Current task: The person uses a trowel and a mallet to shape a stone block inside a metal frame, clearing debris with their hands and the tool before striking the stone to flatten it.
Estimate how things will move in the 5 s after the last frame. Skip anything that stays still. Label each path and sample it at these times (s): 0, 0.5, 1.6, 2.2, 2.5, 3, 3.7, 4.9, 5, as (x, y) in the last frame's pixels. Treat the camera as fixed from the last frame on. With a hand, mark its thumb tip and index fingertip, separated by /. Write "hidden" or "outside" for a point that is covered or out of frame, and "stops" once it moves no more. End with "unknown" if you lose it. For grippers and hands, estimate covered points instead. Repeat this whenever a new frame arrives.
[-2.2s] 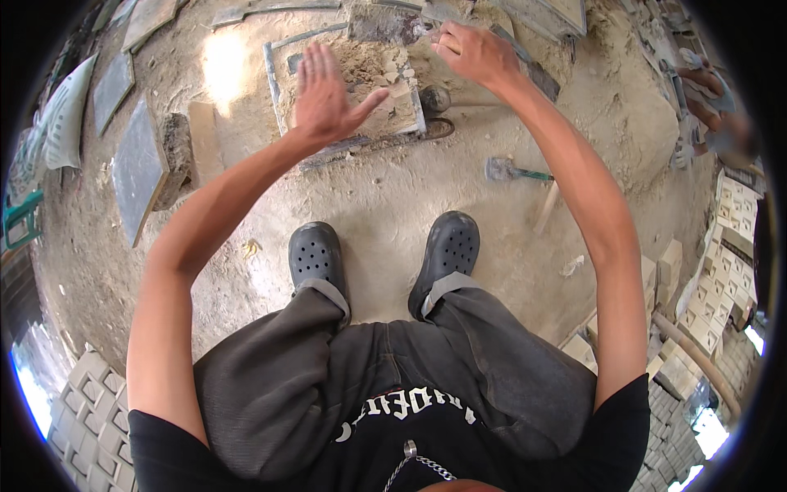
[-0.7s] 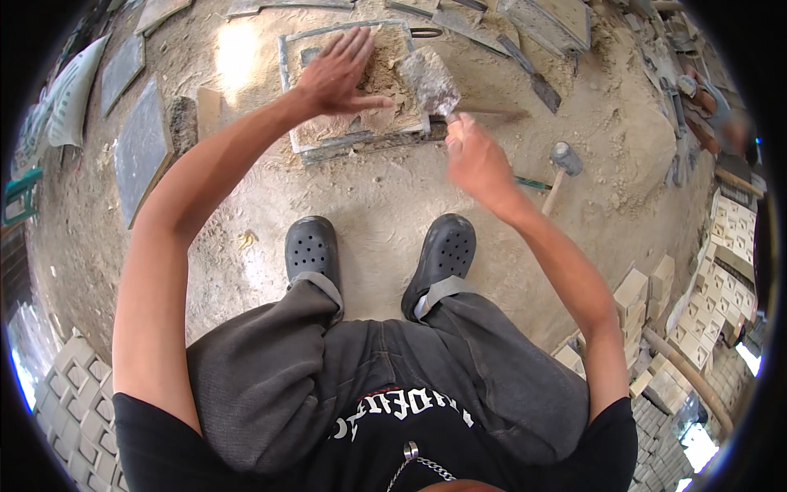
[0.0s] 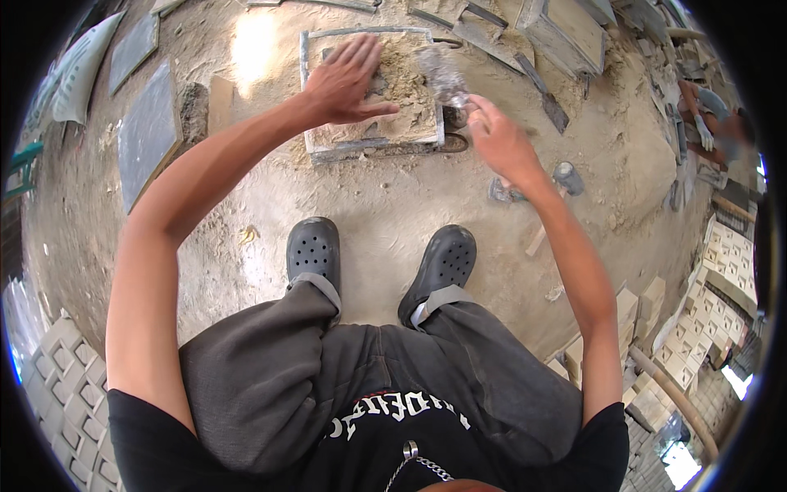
metal trowel with wooden handle: (448, 86) (447, 85) (426, 107) (429, 127) (444, 109) (438, 102) (435, 139) (451, 104) (451, 91)
left hand: (392, 112)/(378, 45) (401, 88)/(386, 35) (413, 103)/(429, 69) (397, 135)/(398, 85) (398, 158)/(393, 100) (402, 133)/(393, 68) (413, 156)/(426, 94) (396, 176)/(413, 121) (384, 164)/(389, 103)
right hand: (474, 118)/(475, 100) (463, 106)/(458, 82) (426, 140)/(426, 136) (451, 149)/(429, 128) (463, 128)/(446, 105) (453, 127)/(442, 103) (450, 171)/(431, 149) (467, 138)/(467, 114) (463, 125)/(466, 109)

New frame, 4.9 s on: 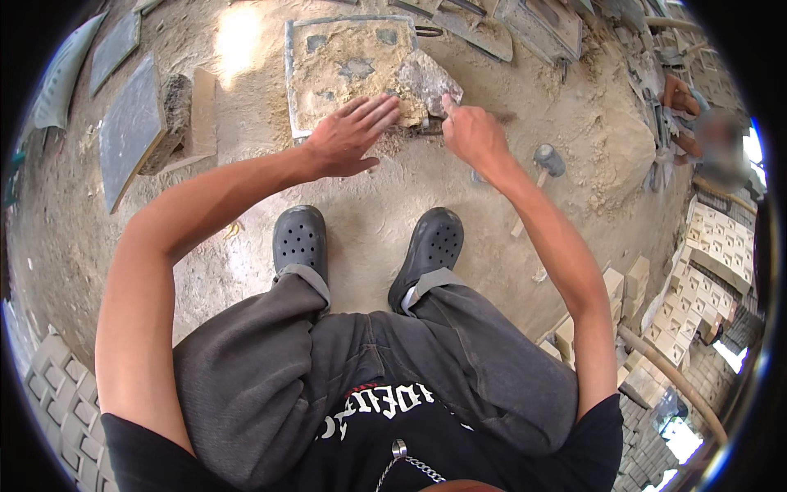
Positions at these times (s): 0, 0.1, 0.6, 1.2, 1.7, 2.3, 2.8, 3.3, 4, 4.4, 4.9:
metal trowel with wooden handle: (434, 89) (434, 76) (393, 83) (433, 116) (367, 91) (361, 50) (374, 42) (363, 89) (343, 47) (353, 28) (362, 31)
left hand: (380, 161)/(396, 105) (369, 149)/(372, 89) (348, 137)/(325, 68) (355, 188)/(388, 145) (338, 159)/(345, 103) (337, 132)/(321, 75) (337, 125)/(333, 72) (296, 12)/(315, 11) (279, 7)/(316, 14) (280, 4)/(313, 11) (325, 45)/(319, 13)
right hand: (450, 120)/(450, 98) (446, 108)/(448, 93) (409, 107)/(417, 108) (430, 160)/(445, 140) (355, 134)/(364, 139) (361, 85)/(367, 95) (392, 69)/(395, 52) (399, 94)/(368, 78) (380, 41)/(343, 32) (381, 36)/(371, 29) (373, 49)/(376, 39)

